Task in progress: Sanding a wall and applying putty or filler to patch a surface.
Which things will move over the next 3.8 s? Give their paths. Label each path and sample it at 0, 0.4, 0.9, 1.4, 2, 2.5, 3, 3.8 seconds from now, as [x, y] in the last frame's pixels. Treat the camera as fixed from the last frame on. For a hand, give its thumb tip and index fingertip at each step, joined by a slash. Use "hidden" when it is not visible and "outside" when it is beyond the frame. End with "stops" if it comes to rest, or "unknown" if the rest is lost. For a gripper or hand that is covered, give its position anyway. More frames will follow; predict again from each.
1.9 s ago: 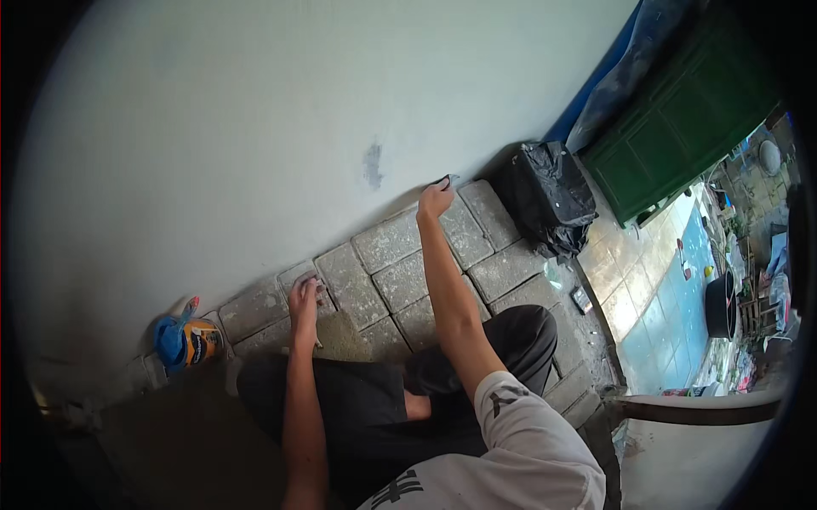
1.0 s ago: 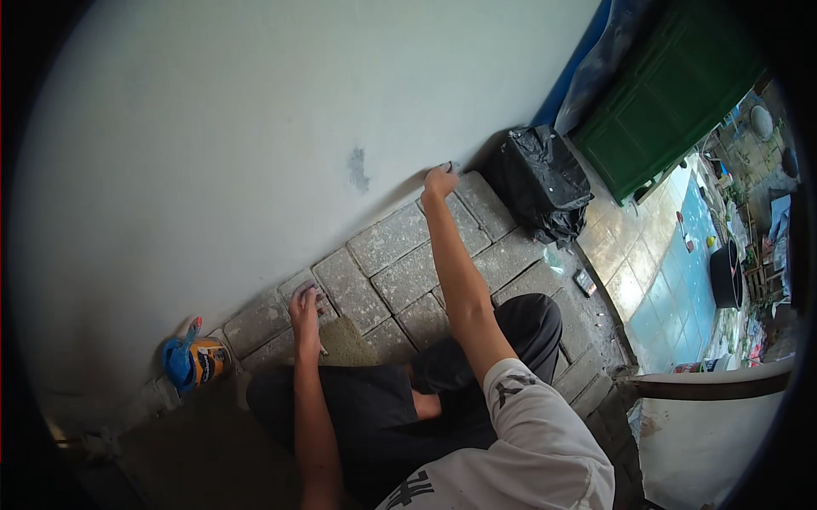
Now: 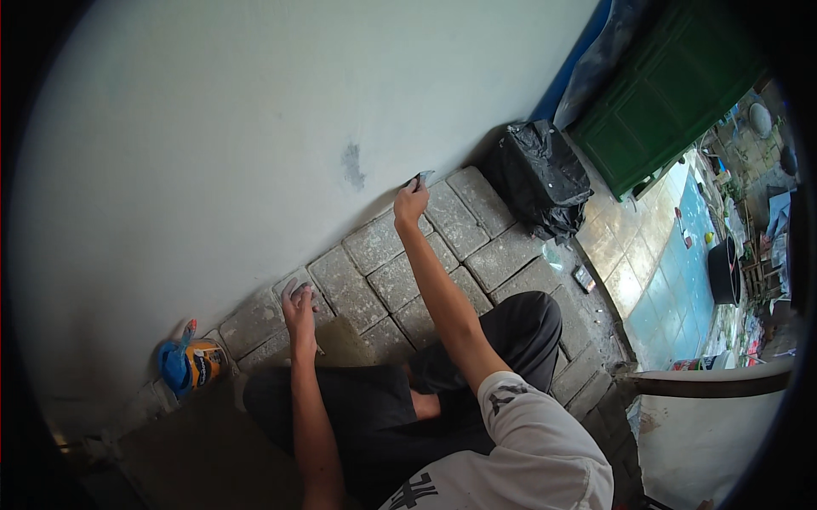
reddish-brown sandpaper piece with pale blue backing: [423, 178] [430, 170] [427, 170] [437, 166] [437, 164] [432, 165] [380, 166] [364, 168]
left hand: [306, 288]/[297, 280] [304, 288]/[296, 279] [301, 293]/[293, 284] [306, 287]/[299, 277] [310, 283]/[303, 272] [304, 281]/[298, 273] [307, 280]/[306, 273] [310, 278]/[317, 272]
right hand: [415, 176]/[416, 173] [422, 169]/[424, 167] [422, 170]/[419, 168] [428, 167]/[425, 165] [435, 165]/[435, 159] [428, 167]/[427, 163] [365, 181]/[377, 160] [355, 187]/[370, 163]

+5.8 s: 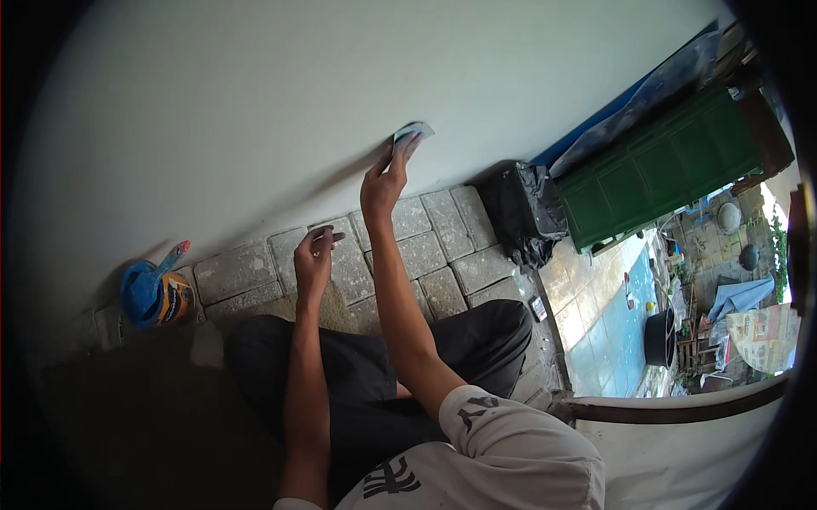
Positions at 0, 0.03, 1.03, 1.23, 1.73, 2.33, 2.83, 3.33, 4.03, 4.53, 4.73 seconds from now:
reddish-brown sandpaper piece with pale blue backing: [412, 135] [414, 142] [421, 139] [411, 142] [416, 127] [420, 126] [417, 126] [412, 147] [395, 165] [402, 151] [392, 121]
right hand: [386, 146]/[408, 128] [389, 151]/[410, 135] [400, 146]/[419, 134] [394, 149]/[409, 138] [392, 140]/[405, 129] [397, 136]/[414, 126] [398, 137]/[415, 126] [391, 157]/[405, 144] [389, 166]/[405, 157] [378, 156]/[390, 147] [365, 142]/[396, 122]

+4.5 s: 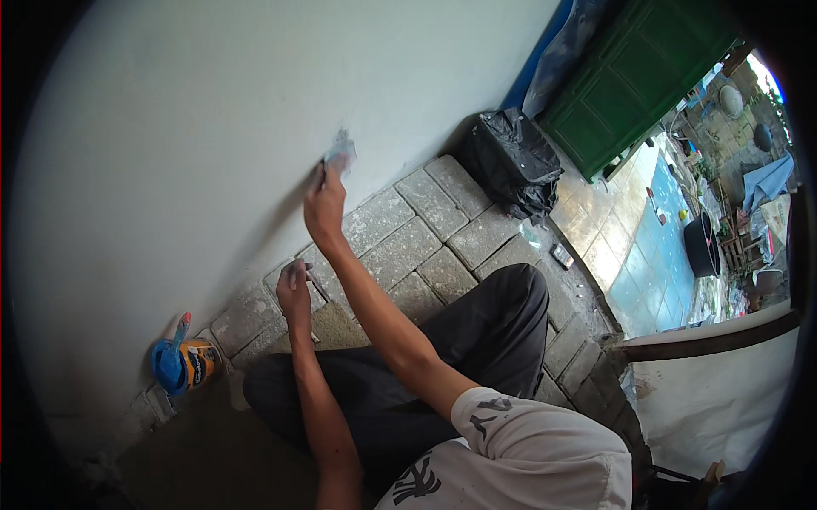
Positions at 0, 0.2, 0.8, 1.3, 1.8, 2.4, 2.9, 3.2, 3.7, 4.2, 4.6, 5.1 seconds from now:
reddish-brown sandpaper piece with pale blue backing: [340, 156] [309, 135] [349, 173] [359, 159] [367, 161] [359, 160] [365, 157] [365, 148] [371, 144] [354, 94] [278, 75] [265, 136]
right hand: [317, 171]/[327, 157] [292, 167]/[312, 135] [324, 186]/[338, 167] [335, 172]/[350, 155] [348, 169]/[362, 154] [347, 166]/[358, 149] [343, 171]/[353, 160] [347, 164]/[364, 144] [349, 160]/[361, 141] [335, 123]/[351, 95] [268, 127]/[275, 79] [290, 155]/[278, 116]

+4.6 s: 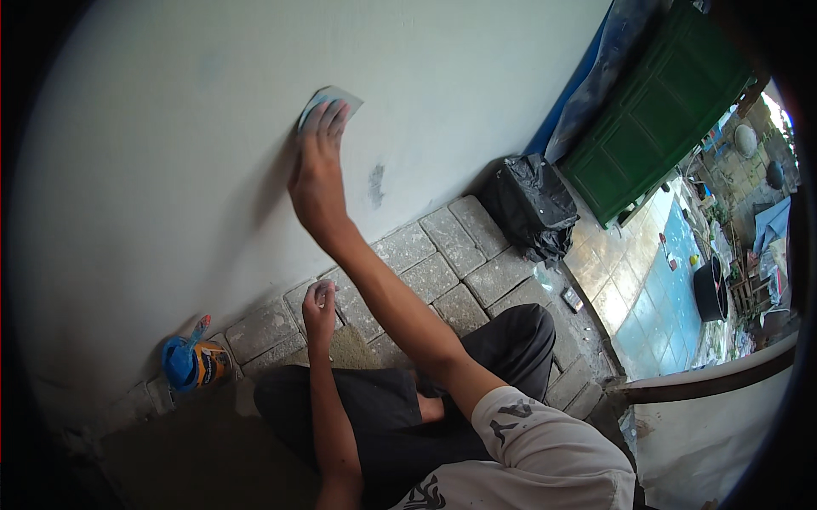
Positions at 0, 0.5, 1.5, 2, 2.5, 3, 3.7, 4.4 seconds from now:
reddish-brown sandpaper piece with pale blue backing: [329, 108] [311, 163] [388, 78] [402, 127] [402, 168] [407, 182] [379, 248] [374, 306]
left hand: [330, 287]/[330, 285] [332, 284]/[333, 283] [331, 288]/[331, 284] [333, 287]/[334, 285] [333, 286]/[332, 282] [329, 290]/[328, 287] [335, 288]/[334, 286] [358, 304]/[359, 306]
right hand: [315, 156]/[327, 112] [332, 183]/[326, 147] [373, 115]/[394, 82] [387, 145]/[386, 144] [393, 177]/[393, 174] [390, 192]/[391, 187] [382, 246]/[381, 246] [386, 297]/[375, 298]

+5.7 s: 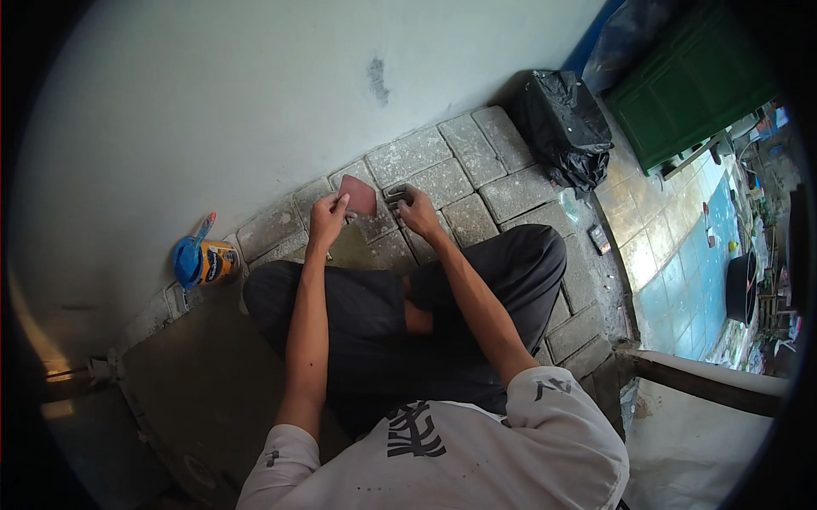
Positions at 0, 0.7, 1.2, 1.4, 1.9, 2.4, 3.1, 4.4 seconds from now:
right hand: [396, 200]/[390, 197] [404, 209]/[402, 214] [418, 171]/[388, 174] [408, 180]/[398, 192] [430, 166]/[393, 171] [429, 169]/[400, 173] [456, 163]/[401, 161] [450, 167]/[430, 186]

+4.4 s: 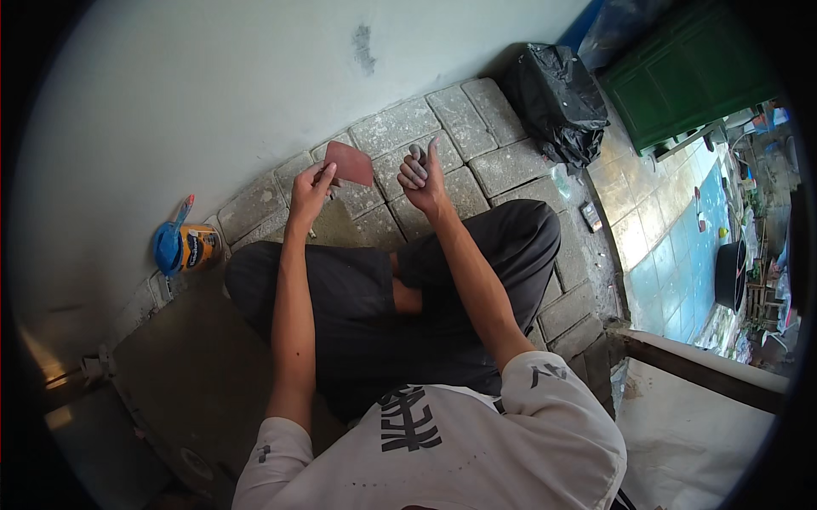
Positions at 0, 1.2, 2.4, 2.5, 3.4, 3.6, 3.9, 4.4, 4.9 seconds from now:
right hand: [439, 138]/[418, 158] [428, 137]/[401, 144] stops

